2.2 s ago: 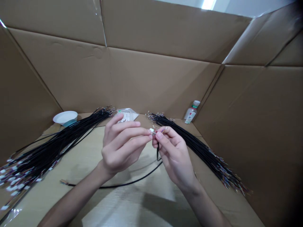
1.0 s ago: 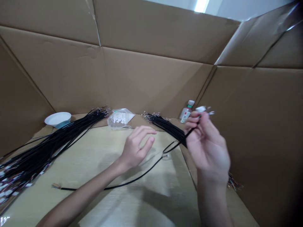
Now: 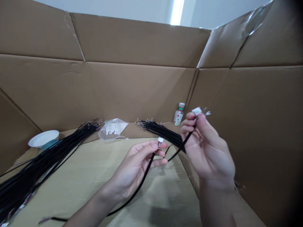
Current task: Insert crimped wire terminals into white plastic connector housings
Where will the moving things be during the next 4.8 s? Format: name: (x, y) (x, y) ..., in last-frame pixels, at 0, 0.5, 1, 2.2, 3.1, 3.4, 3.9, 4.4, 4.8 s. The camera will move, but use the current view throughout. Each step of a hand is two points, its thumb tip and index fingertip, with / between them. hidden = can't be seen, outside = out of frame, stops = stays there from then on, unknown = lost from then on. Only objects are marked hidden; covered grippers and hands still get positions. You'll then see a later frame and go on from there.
black cable with white connector: (184, 144) (170, 141) (159, 160) (157, 155) (153, 158) (148, 155) (147, 158) stops
black cable with white connector: (127, 203) (129, 208) (63, 198) stops
right hand: (197, 112)/(199, 114) (172, 122)/(173, 123) (153, 140)/(156, 147) (142, 143)/(139, 142) (146, 134)/(147, 138) (145, 136)/(145, 140) (145, 146)/(149, 153) (148, 146)/(151, 152) (148, 145)/(153, 153)

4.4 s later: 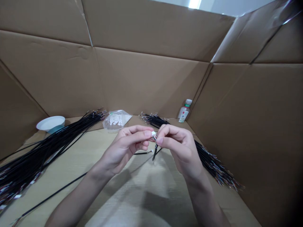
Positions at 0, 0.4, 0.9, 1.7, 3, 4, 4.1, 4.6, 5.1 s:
black cable with white connector: (155, 150) (154, 149) (153, 148) (149, 145) (151, 148) (145, 150) (147, 150) (149, 150) (147, 150)
left hand: (154, 133)/(153, 131) (154, 131)/(151, 128) (157, 132)/(151, 126) (151, 128)/(147, 124) (152, 130)/(150, 127) (147, 138)/(146, 136) (149, 135)/(146, 134) (149, 136)/(144, 135) (148, 139)/(147, 137)
right hand: (155, 138)/(159, 144) (156, 137)/(161, 145) (154, 135)/(162, 144) (150, 133)/(157, 140) (151, 132)/(155, 142) (144, 137)/(150, 144) (146, 135)/(152, 143) (147, 135)/(153, 143) (144, 136)/(150, 142)

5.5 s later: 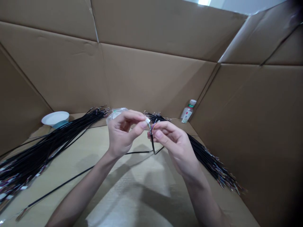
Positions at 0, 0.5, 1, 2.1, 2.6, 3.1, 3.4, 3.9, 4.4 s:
black cable with white connector: (152, 143) (155, 151) (152, 154) (153, 152) (157, 150) (155, 146) (155, 147) (158, 152) (158, 150)
left hand: (148, 124)/(145, 119) (144, 130)/(152, 123) (145, 134)/(153, 132) (146, 130)/(143, 132) (149, 136)/(147, 131) (154, 131)/(145, 128) (154, 132)/(144, 128) (153, 135)/(152, 132) (153, 133)/(155, 130)
right hand: (153, 131)/(153, 127) (152, 133)/(150, 136) (147, 138)/(149, 145) (149, 135)/(149, 143) (153, 131)/(156, 142) (155, 133)/(160, 146) (154, 132)/(157, 144) (153, 133)/(158, 146) (155, 130)/(157, 140)

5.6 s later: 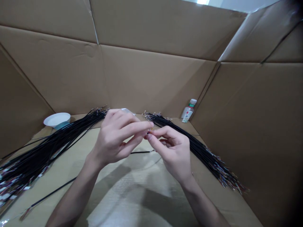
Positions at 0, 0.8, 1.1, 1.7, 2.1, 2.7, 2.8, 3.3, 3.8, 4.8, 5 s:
black cable with white connector: (150, 132) (151, 130) (158, 150) (167, 144) (155, 148) (156, 148) (157, 146) (158, 145) (155, 136) (149, 147) (152, 148)
left hand: (142, 130)/(153, 126) (145, 129)/(146, 131) (146, 131)/(150, 134) (150, 137)/(148, 136) (148, 141)/(147, 135) (146, 134)/(152, 135) (145, 132)/(151, 136) (152, 140)/(149, 139) (150, 136)/(152, 130) (143, 135)/(145, 136) (146, 135)/(147, 134)
right hand: (147, 135)/(147, 137) (149, 131)/(151, 129) (152, 132)/(154, 128) (151, 139)/(155, 139) (155, 138)/(168, 135) (157, 135)/(170, 134) (157, 131)/(169, 130) (158, 126)/(161, 126) (157, 141)/(173, 142) (148, 137)/(161, 129) (150, 134)/(166, 130)

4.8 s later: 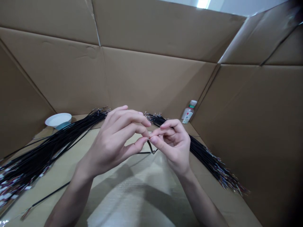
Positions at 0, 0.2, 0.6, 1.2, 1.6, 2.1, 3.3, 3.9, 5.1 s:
black cable with white connector: (151, 147) (153, 148) (157, 143) (159, 135) (161, 135) (160, 135) (165, 146) (165, 148) (145, 144)
left hand: (144, 136)/(146, 137) (147, 135)/(148, 135) (153, 135)/(153, 129) (156, 129)/(155, 127) (158, 133)/(158, 130) (157, 132)/(157, 129) (153, 142)/(157, 133) (154, 138)/(152, 129) (141, 137)/(141, 130)
right hand: (150, 137)/(162, 130) (152, 135)/(167, 131) (158, 137)/(184, 146) (161, 138)/(178, 152) (165, 140)/(176, 152) (164, 140)/(176, 156) (162, 129)/(171, 129) (161, 132)/(172, 129) (146, 143)/(146, 146)

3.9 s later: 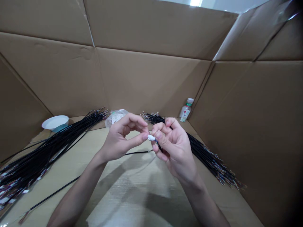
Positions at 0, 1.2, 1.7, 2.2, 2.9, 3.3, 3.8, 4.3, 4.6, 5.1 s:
black cable with white connector: (159, 146) (139, 143) (139, 142) (145, 139) (158, 149) (159, 153) (141, 145) (143, 143) (142, 143) (147, 139)
left hand: (148, 137)/(146, 128) (136, 136)/(134, 129) (135, 138)/(136, 142) (136, 133)/(137, 124) (141, 139)/(141, 142) (139, 136)/(138, 146) (141, 137)/(139, 145) (141, 141)/(142, 141) (140, 139)/(140, 145) (146, 137)/(146, 139)
right hand: (153, 130)/(166, 127) (139, 142)/(140, 144) (139, 140)/(136, 135) (146, 138)/(146, 141) (148, 142)/(145, 143) (143, 147)/(141, 146) (141, 141)/(141, 148) (144, 142)/(144, 147) (143, 142)/(143, 148) (151, 138)/(149, 143)

